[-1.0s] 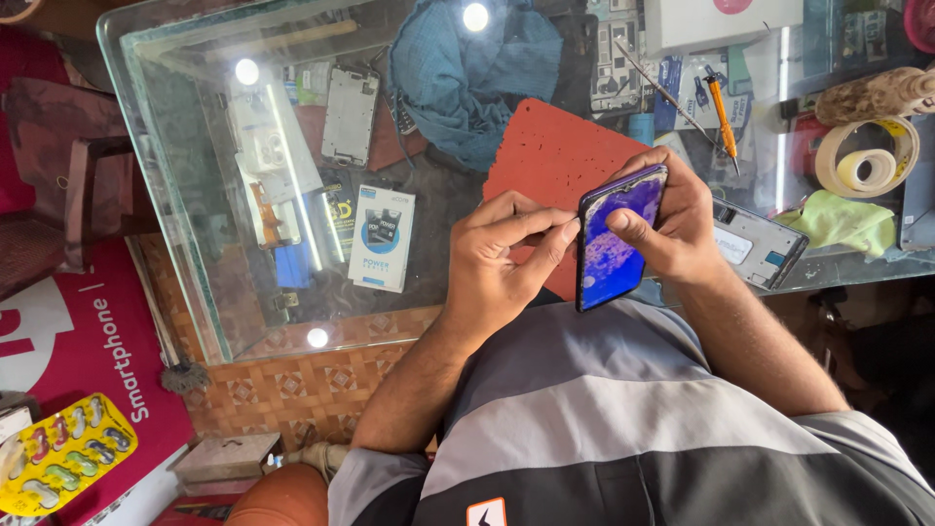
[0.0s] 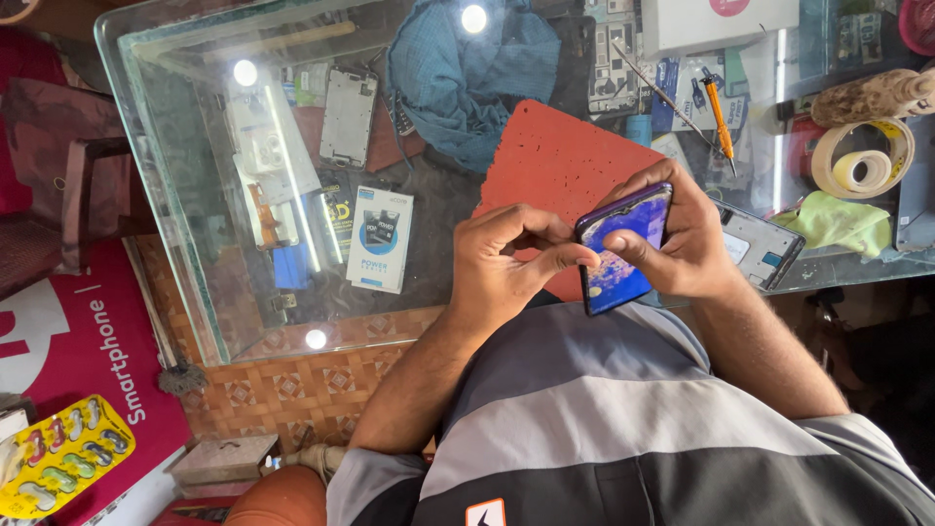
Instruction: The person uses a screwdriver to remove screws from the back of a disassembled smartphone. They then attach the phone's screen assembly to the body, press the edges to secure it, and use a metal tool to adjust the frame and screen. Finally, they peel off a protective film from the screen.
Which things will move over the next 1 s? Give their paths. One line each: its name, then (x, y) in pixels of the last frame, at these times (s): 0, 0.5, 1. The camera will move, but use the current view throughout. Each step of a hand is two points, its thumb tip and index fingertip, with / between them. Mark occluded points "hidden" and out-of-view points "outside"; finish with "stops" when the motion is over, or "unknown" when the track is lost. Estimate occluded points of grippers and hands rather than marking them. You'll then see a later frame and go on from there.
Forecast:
left hand: (589, 253)/(562, 242) (580, 255)/(574, 194) (565, 232)/(570, 205)
right hand: (613, 238)/(628, 198) (616, 235)/(608, 204) (588, 226)/(594, 192)

